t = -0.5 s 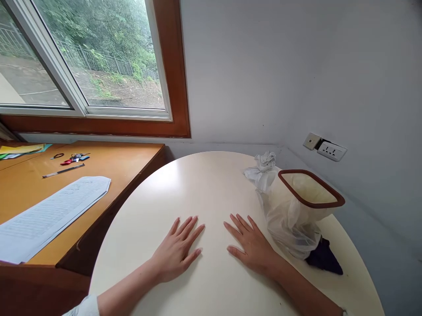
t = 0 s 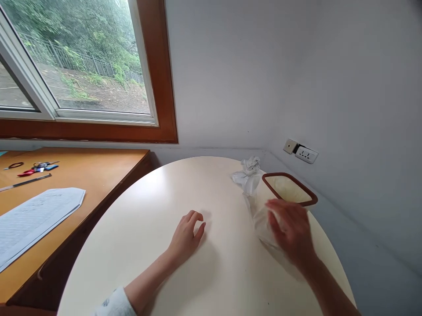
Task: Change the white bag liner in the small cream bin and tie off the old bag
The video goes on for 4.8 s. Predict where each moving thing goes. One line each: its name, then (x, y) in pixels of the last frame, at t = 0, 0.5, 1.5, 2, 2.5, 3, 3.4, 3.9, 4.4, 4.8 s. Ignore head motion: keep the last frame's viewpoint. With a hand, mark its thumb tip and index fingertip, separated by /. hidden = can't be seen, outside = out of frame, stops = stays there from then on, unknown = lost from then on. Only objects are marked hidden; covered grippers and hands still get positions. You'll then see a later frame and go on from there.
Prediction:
small cream bin: (285, 195) (280, 206) (198, 216) (196, 212) (193, 215) (196, 214) (199, 213) (201, 213) (204, 225) (204, 225)
brown bin rim: (289, 189) (290, 188) (201, 206) (199, 204) (209, 192) (278, 197) (279, 210) (285, 218) stops
empty white bag liner: (265, 221) (271, 225) (196, 246) (198, 245) (200, 238) (202, 234) (205, 231) (204, 229) (199, 230) (202, 214)
left hand: (202, 225)/(204, 225) (201, 231)/(199, 234) (204, 234)/(173, 200) (202, 233)/(174, 199) (200, 233)/(171, 197) unknown
right hand: (269, 216)/(265, 207) (287, 202)/(286, 201) (201, 238)/(203, 240) (200, 235)/(200, 237) (212, 223)/(216, 225) (264, 207)/(267, 212) (265, 214)/(267, 217) (242, 210)/(241, 213) (223, 214)/(223, 211) (243, 188)/(239, 191)

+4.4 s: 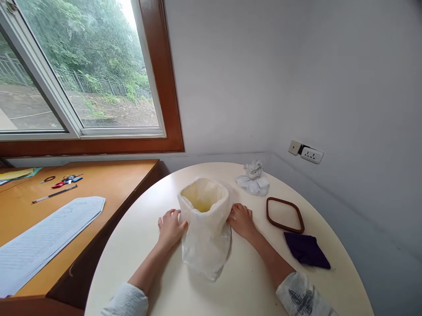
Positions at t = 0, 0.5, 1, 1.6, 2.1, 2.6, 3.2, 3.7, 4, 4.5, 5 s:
small cream bin: (204, 215) (204, 215) (204, 215) (204, 215) (205, 213) (204, 210) (214, 201) (214, 202) (210, 198) (207, 193) (203, 169)
empty white bag liner: (206, 231) (206, 211) (204, 184) (148, 139) (162, 211) (141, 226) stops
white bag with trash inside: (254, 180) (254, 180) (254, 180) (254, 180) (254, 180) (254, 180) (254, 180) (254, 180) (249, 180) (248, 173) (232, 210)
left hand: (186, 219)/(183, 214) (173, 190)/(176, 195) (147, 168)/(152, 161) (111, 112)/(103, 110) (142, 227)/(139, 226) (149, 225)/(148, 214) (181, 216)/(179, 205) (209, 204)/(212, 188) (207, 202)/(212, 203) (202, 194)/(205, 199) (228, 202)/(229, 186)
right hand: (229, 216)/(229, 214) (245, 190)/(242, 193) (273, 165)/(267, 167) (222, 178)/(216, 175) (219, 218)/(218, 211) (216, 215)/(216, 208) (221, 206)/(220, 200) (249, 175)/(247, 168) (253, 177)/(253, 167) (262, 157)/(263, 153) (240, 178)/(237, 177)

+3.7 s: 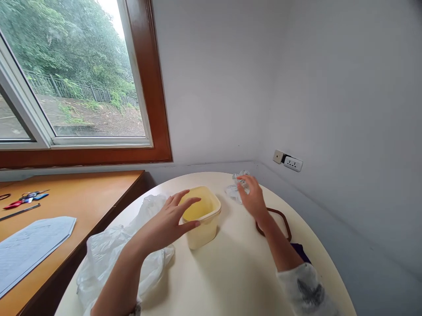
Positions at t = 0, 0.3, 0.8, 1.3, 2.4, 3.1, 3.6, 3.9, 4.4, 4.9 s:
small cream bin: (202, 217) (199, 213) (196, 207) (196, 194) stops
white bag with trash inside: (237, 188) (237, 189) (232, 183) (215, 217) (188, 217) (197, 231) (187, 215) (196, 221) (194, 239) (182, 230)
left hand: (197, 220)/(201, 201) (196, 217)/(201, 217) (190, 208)/(194, 213) (217, 217)/(218, 199) (197, 204)/(200, 189) (200, 212)/(200, 217) (192, 197)/(194, 188) (195, 200)/(201, 198) (203, 220)/(207, 227) (200, 201)/(200, 203)
right hand: (238, 186)/(235, 179) (242, 187)/(242, 177) (249, 168)/(250, 164) (228, 191)/(225, 190) (205, 210)/(199, 212) (207, 198)/(207, 204) (201, 205)/(191, 208) (206, 195)/(201, 200) (203, 199)/(198, 204) (203, 214)/(210, 202)

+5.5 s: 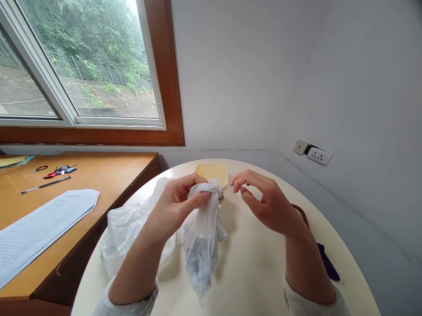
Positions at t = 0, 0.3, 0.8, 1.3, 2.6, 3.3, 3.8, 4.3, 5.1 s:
white bag with trash inside: (202, 235) (213, 262) (231, 243) (206, 253) (228, 252) (229, 227) (231, 223) (235, 213) (204, 248)
left hand: (212, 191)/(212, 195) (211, 209)/(214, 215) (192, 204)/(196, 191) (207, 205)/(213, 173) (219, 209)/(209, 210) (186, 195)/(168, 199) (176, 180)/(169, 187) (179, 198)/(179, 194) (176, 181)/(171, 186)
right hand: (245, 191)/(237, 195) (222, 224)/(218, 215) (229, 221)/(230, 220) (228, 208)/(232, 212) (234, 222)/(232, 211) (258, 198)/(262, 200) (261, 200)/(258, 190) (276, 168)/(276, 174) (257, 232)/(251, 238)

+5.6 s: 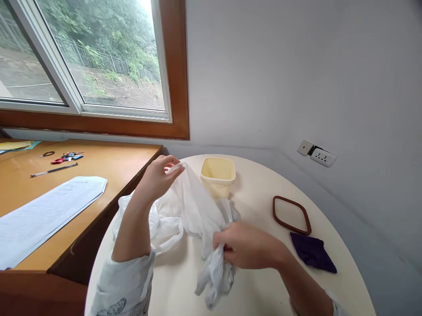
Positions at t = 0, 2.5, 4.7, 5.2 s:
white bag with trash inside: (207, 224) (232, 240) (238, 212) (237, 213)
left hand: (186, 167)/(182, 170) (165, 238)/(168, 241) (174, 188)/(177, 184) (184, 190)/(185, 200)
right hand: (228, 254)/(220, 259) (292, 224)/(296, 232) (291, 202)/(290, 204) (293, 195)/(285, 190)

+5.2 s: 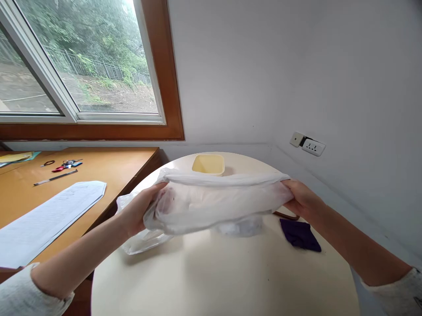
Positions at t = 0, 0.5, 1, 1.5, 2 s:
white bag with trash inside: (221, 202) (219, 213) (221, 205) (226, 224) (218, 222)
right hand: (272, 182)/(266, 179) (269, 213)/(275, 214) (269, 181)/(267, 179) (275, 221)/(273, 217) (256, 192)/(256, 192)

